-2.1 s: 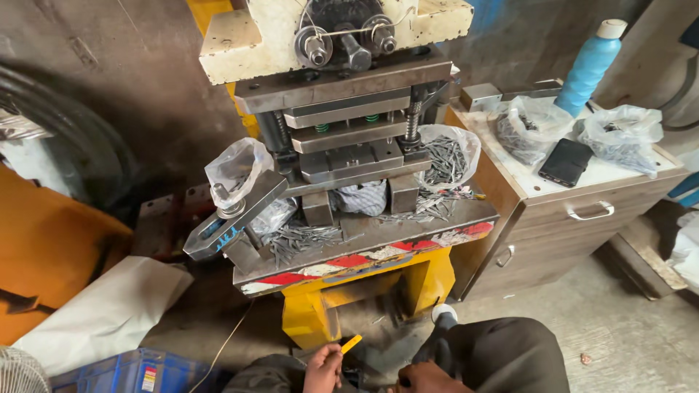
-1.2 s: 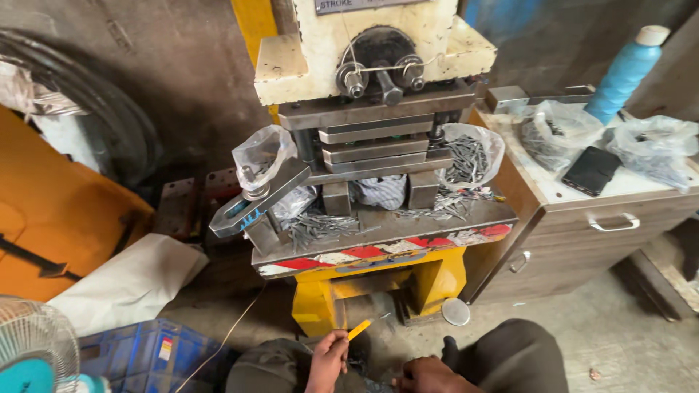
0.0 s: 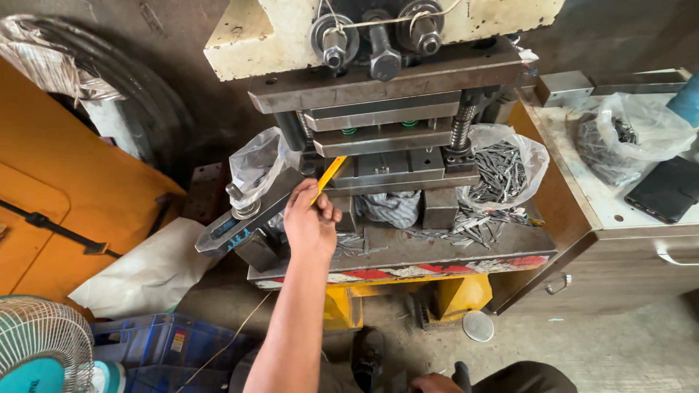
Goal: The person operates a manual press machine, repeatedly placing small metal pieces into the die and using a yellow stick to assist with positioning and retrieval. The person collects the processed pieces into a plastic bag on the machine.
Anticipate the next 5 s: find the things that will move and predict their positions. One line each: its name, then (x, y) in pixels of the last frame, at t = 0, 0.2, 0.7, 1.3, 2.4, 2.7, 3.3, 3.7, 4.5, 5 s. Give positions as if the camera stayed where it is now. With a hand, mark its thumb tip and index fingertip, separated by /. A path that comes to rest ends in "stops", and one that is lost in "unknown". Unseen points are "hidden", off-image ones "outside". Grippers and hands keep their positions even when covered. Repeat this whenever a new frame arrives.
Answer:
yellow stick with metal tip: (329, 175) (320, 185) (343, 169) (344, 172) (362, 332) (359, 335) (357, 337) (363, 341) stops
left hand: (311, 188)/(312, 181) (303, 203)/(303, 197) (325, 180)/(327, 174) (326, 185)/(325, 181) (349, 337)/(350, 331) (349, 330)/(350, 328) (347, 330)/(352, 327) (354, 335)/(355, 329) (356, 340)/(357, 335) (356, 341)/(357, 335)
right hand: outside/(413, 392) outside outside outside/(415, 392) (336, 194)/(351, 145) (332, 192)/(334, 153) (264, 155)/(257, 133) (349, 209)/(348, 185) (365, 192)/(361, 152) (371, 167)/(373, 162)

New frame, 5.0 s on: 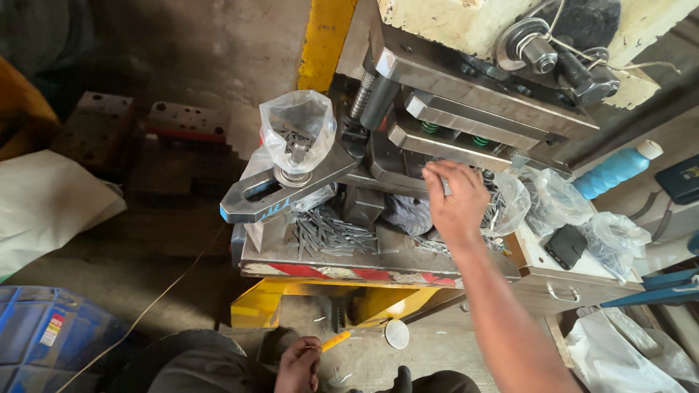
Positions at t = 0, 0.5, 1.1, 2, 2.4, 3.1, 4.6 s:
small flat metal strip: (428, 171) (392, 161) (395, 157) hidden hidden hidden hidden
right hand: (425, 171)/(430, 167) (400, 170)/(403, 165) (400, 177)/(395, 165) (394, 185)/(411, 135) (395, 191)/(416, 135) (403, 239)/(403, 229) (385, 239)/(387, 232)

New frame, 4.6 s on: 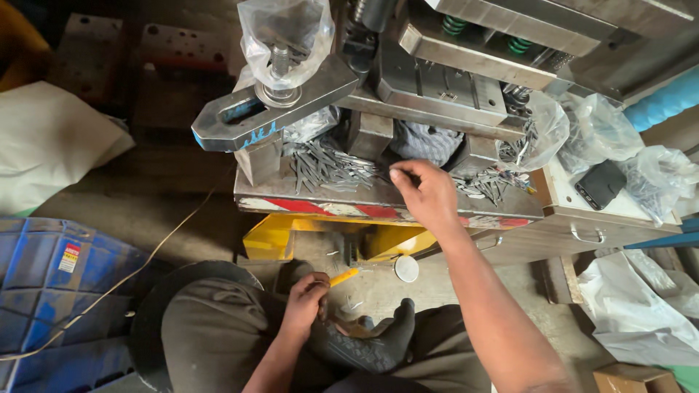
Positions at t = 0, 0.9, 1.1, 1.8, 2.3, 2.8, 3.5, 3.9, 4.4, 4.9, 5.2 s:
yellow stick with metal tip: (342, 277) (344, 276) (344, 275) (345, 274) (343, 275) (344, 275) (344, 274) (344, 274) (344, 275) (336, 270) (373, 180)
small flat metal strip: (386, 175) (429, 113) (430, 74) hidden hidden hidden hidden hidden hidden hidden hidden
left hand: (328, 283)/(332, 279) (333, 275)/(336, 269) (334, 277)/(337, 271) (333, 276)/(336, 273) (332, 275)/(336, 273) (334, 274)/(337, 270) (334, 274)/(336, 271) (333, 276)/(336, 274) (334, 275)/(334, 269) (324, 272)/(323, 264) (337, 209)/(342, 200)
right hand: (392, 174)/(395, 166) (442, 133)/(442, 120) (445, 94)/(438, 83) (416, 87)/(431, 56) (413, 91)/(430, 54) (415, 97)/(429, 52) (415, 106)/(443, 44) (408, 115)/(434, 49) (396, 121)/(432, 41) (409, 141)/(432, 96) (416, 194)/(421, 180)

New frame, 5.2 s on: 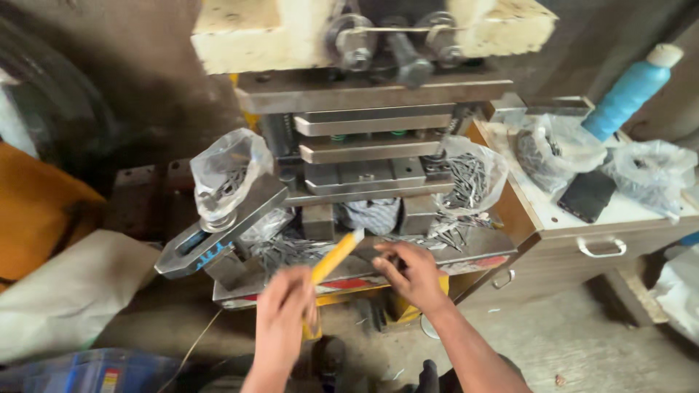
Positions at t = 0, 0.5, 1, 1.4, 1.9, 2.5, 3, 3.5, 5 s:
yellow stick with metal tip: (334, 258) (360, 172) (328, 232) (326, 241) (328, 242) (320, 242) (323, 220) (338, 172) (332, 243)
small flat metal strip: hidden hidden hidden hidden (419, 172) (526, 177) hidden hidden hidden
left hand: (306, 292)/(309, 283) (348, 183)/(350, 178) (304, 255)/(307, 248) (301, 265)/(305, 257) (302, 266)/(305, 257) (295, 267)/(298, 258) (295, 246)/(297, 239) (324, 178)/(325, 174) (310, 261)/(313, 256)
right hand: (376, 261)/(379, 247) (376, 276)/(376, 256) (390, 251)/(400, 225) (368, 203)/(389, 160) (431, 185)/(443, 163) (532, 188)/(560, 177) (459, 240)/(463, 225) (457, 242)/(463, 224) (358, 167)/(378, 147)

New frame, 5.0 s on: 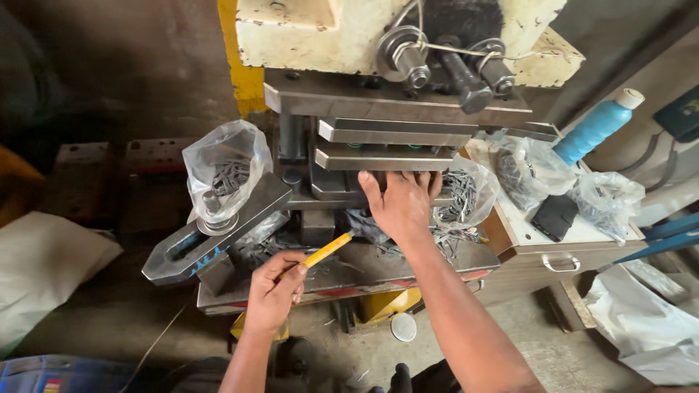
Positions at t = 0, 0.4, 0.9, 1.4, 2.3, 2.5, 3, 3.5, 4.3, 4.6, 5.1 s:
left hand: (303, 268)/(306, 262) (308, 270)/(311, 264) (320, 267)/(324, 258) (322, 268)/(326, 260) (322, 268)/(325, 258) (321, 268)/(324, 258) (321, 269)/(324, 259) (321, 266)/(326, 260) (323, 266)/(326, 260) (322, 268)/(326, 260) (315, 272)/(316, 265)
right hand: (364, 177)/(383, 158) (369, 194)/(401, 168) (390, 196)/(409, 154) (390, 199)/(411, 156) (411, 203)/(408, 181) (420, 193)/(415, 187) (417, 198)/(421, 178) (391, 186)/(404, 153) (379, 185)/(407, 148) (379, 193)/(403, 143) (377, 211)/(391, 165)

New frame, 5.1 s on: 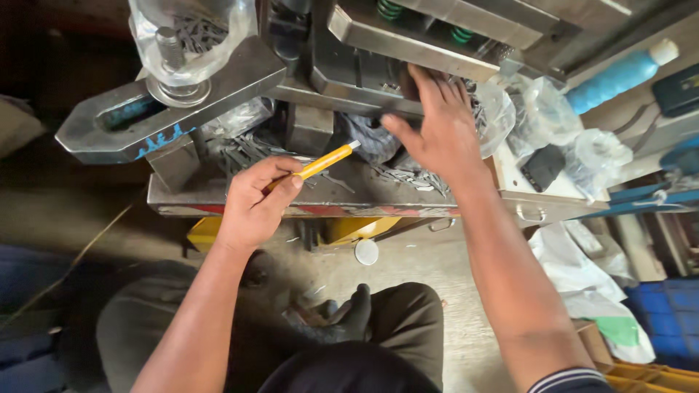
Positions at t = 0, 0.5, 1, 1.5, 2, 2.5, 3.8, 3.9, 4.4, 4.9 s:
yellow stick with metal tip: (324, 163) (312, 161) (310, 159) (322, 156) stops
left hand: (299, 180)/(301, 172) (279, 180)/(282, 171) (276, 179)/(278, 168) (293, 177)/(295, 169) (295, 176)/(297, 168) (297, 175)/(299, 168) (308, 174)/(312, 166) stops
right hand: (384, 120)/(415, 63) (345, 222)/(358, 194) (364, 197)/(383, 169) (383, 206)/(396, 177) (385, 196)/(393, 176) (391, 184)/(391, 181) (379, 96)/(408, 45) (382, 80)/(408, 38) (389, 71)/(410, 34) (388, 76)/(412, 37)

